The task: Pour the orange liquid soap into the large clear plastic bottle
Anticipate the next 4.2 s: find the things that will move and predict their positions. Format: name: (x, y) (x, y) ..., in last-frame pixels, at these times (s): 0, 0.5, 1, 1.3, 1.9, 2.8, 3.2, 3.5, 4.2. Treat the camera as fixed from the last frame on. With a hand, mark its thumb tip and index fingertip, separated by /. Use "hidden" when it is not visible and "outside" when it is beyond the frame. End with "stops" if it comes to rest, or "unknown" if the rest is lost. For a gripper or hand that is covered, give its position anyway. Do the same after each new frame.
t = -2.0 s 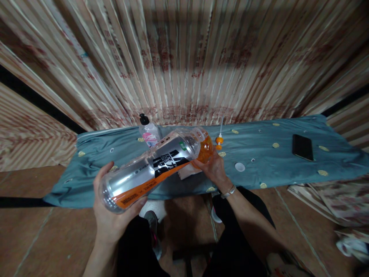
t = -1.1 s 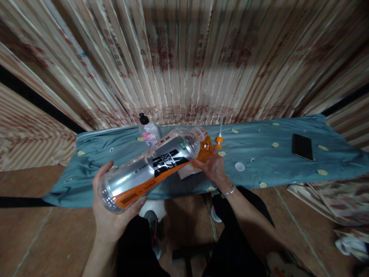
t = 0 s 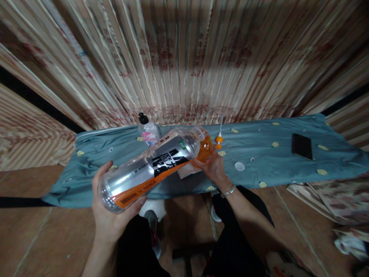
large clear plastic bottle with silver and orange label: (150, 169) (150, 169) (150, 169) (150, 169) (150, 169) (155, 164) (157, 165) (159, 164) (163, 161)
left hand: (142, 193)/(113, 161) (140, 193)/(111, 161) (140, 193)/(111, 162) (139, 194)/(111, 162) (139, 193)/(111, 161) (147, 190)/(116, 162) (150, 190)/(117, 162) (152, 189)/(120, 161) (154, 186)/(119, 160)

